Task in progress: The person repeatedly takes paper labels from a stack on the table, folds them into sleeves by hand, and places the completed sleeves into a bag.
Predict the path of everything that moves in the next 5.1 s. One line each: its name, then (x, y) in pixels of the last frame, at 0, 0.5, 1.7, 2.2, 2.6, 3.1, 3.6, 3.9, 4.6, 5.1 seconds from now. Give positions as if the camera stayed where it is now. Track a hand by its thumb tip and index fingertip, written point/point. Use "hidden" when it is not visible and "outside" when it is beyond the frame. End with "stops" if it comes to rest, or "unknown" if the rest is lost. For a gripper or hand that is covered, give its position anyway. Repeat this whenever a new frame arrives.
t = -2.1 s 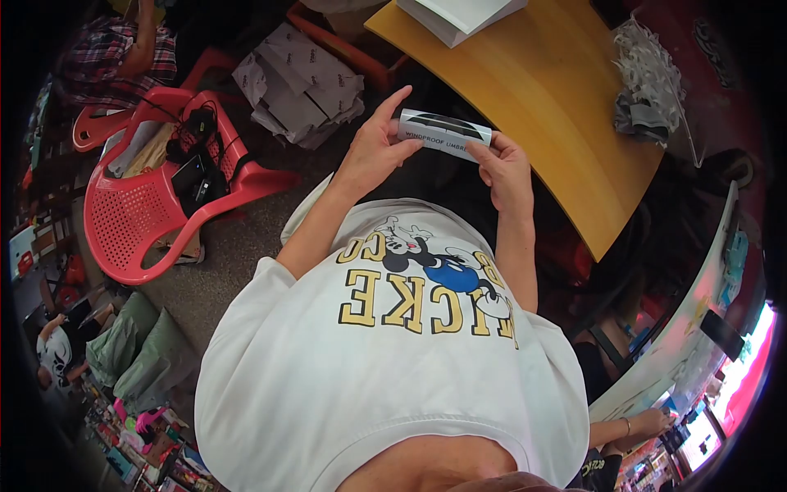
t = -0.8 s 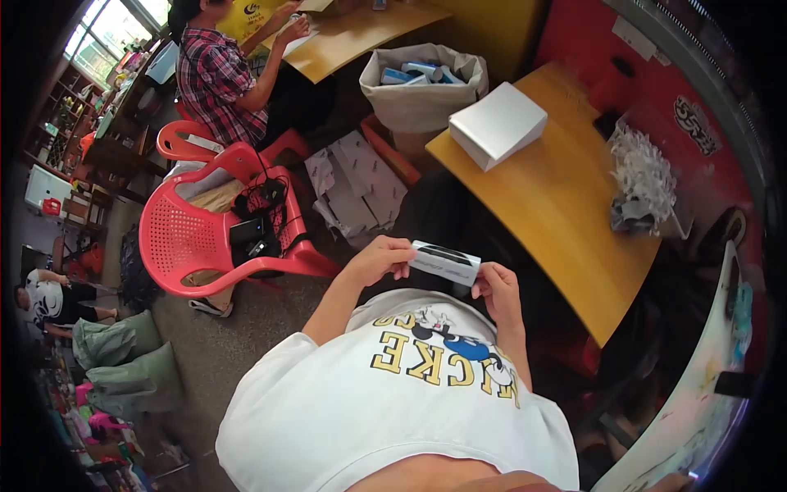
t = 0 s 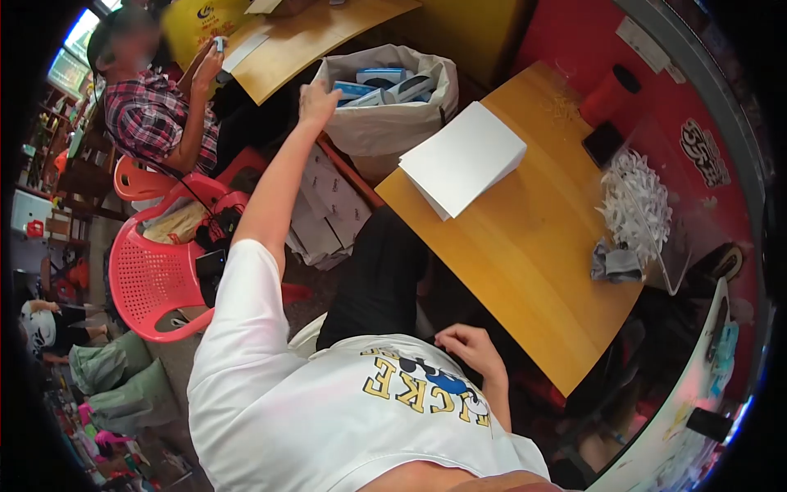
large white woven bag: (387, 108) (395, 121) (400, 108) (391, 96) (392, 98) (398, 98) (406, 96) (391, 94) (394, 95) (363, 161)
left hand: (342, 92)/(325, 79) (332, 123)/(327, 132) (323, 107)/(324, 124) (329, 100)/(332, 99) (314, 104)/(311, 103) (374, 56)/(358, 51) (393, 48)/(381, 46) (360, 128)/(364, 127) (371, 135)/(367, 133) (354, 226)/(349, 208)
right hand: (444, 340)/(440, 339) (493, 103)/(491, 109) (481, 66)/(487, 73) (447, 51)/(452, 54) (474, 53)/(481, 58) (461, 41)/(464, 42) (477, 41)/(481, 40) (481, 52)/(482, 50) (480, 56)/(486, 53) (470, 182)/(471, 170)

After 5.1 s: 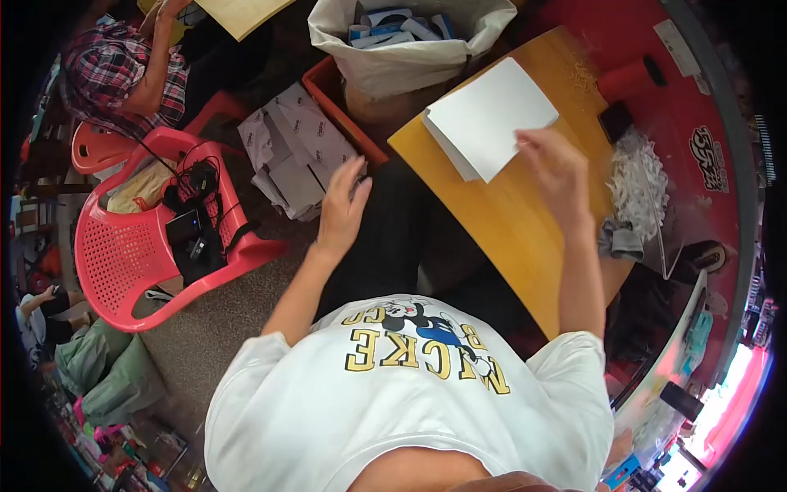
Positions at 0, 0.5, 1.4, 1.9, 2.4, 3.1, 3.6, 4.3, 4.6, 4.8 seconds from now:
printed umbrella label sleeve: (492, 117) (494, 109) (504, 162) (439, 261) (451, 266) (460, 258) (454, 248) stops
left hand: (365, 183)/(359, 161) (305, 309)/(303, 293) (284, 334)/(284, 331) (436, 242)/(449, 238) (428, 278)/(451, 263) (428, 276)/(461, 265) (436, 284)/(445, 274) (438, 280)/(446, 272) (435, 275)/(443, 272) (435, 273)/(443, 268)
right hand: (519, 149)/(520, 136) (491, 181)/(492, 167) (548, 225)/(553, 224) (491, 325)/(492, 324) (512, 294)/(509, 289) (505, 272)/(504, 265) (502, 271)/(505, 264) (493, 273)/(495, 266) (491, 269)/(494, 269) (489, 267)/(490, 267)

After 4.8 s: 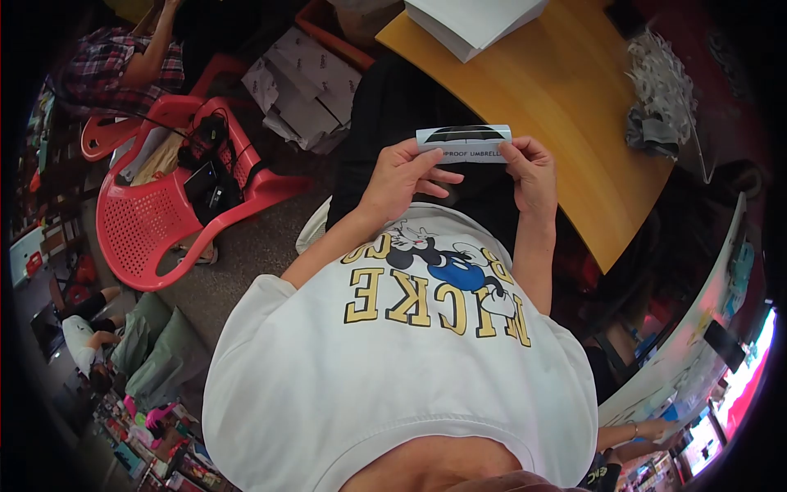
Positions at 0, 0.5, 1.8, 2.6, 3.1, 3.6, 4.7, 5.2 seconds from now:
printed umbrella label sleeve: (464, 144) (462, 143) (448, 129) (496, 120) (493, 117) (476, 116) (479, 134) (470, 134)
left hand: (438, 151)/(449, 148) (435, 148)/(447, 144) (429, 149)/(440, 141) (466, 138)/(478, 127) (467, 137)/(478, 126) (462, 144)/(462, 138) (458, 161)/(468, 146) (448, 160)/(457, 145)
right hand: (502, 145)/(504, 146) (500, 141)/(503, 141) (494, 150)/(497, 139) (534, 155)/(538, 156) (526, 147)/(531, 143) (517, 144)/(520, 142) (519, 152)/(516, 151) (519, 151)/(515, 148)

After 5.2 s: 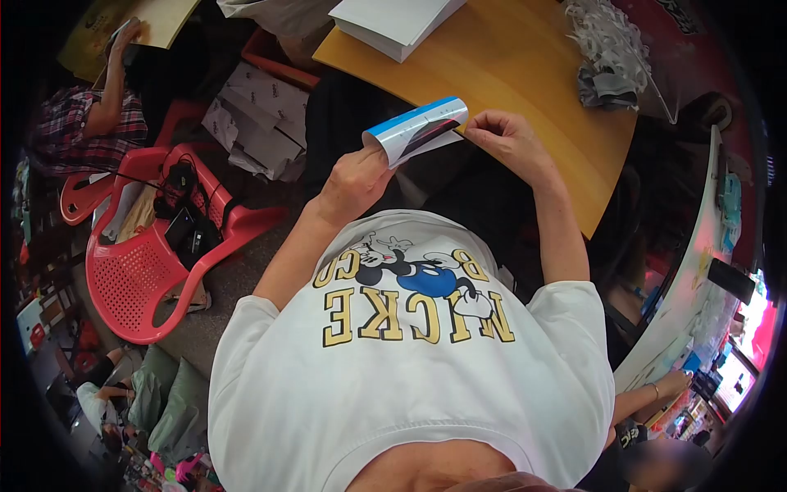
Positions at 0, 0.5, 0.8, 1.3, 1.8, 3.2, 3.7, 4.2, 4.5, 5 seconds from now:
printed umbrella label sleeve: (416, 130) (421, 138) (420, 136) (419, 132) (421, 130) (413, 131) (418, 136) (414, 133) (420, 133) (394, 136)
white adhesive backing strip: hidden hidden (438, 149) (432, 147) (479, 206) hidden hidden hidden hidden hidden
left hand: (398, 160)/(403, 144) (399, 168)/(402, 154) (393, 167)/(398, 154) (402, 159)/(405, 143) (406, 159)/(411, 144) (383, 134)/(400, 127) (391, 140)/(406, 137) (420, 141)/(407, 131) (399, 135)/(403, 135) (348, 142)/(355, 141)
right hand: (468, 136)/(465, 134) (458, 143)/(453, 142) (466, 149)/(465, 154) (462, 149)/(465, 133) (523, 195)/(534, 191) (462, 131)/(464, 134) (444, 145)/(441, 135) (433, 135)/(435, 128) (443, 133)/(442, 127) (436, 141)/(441, 149)

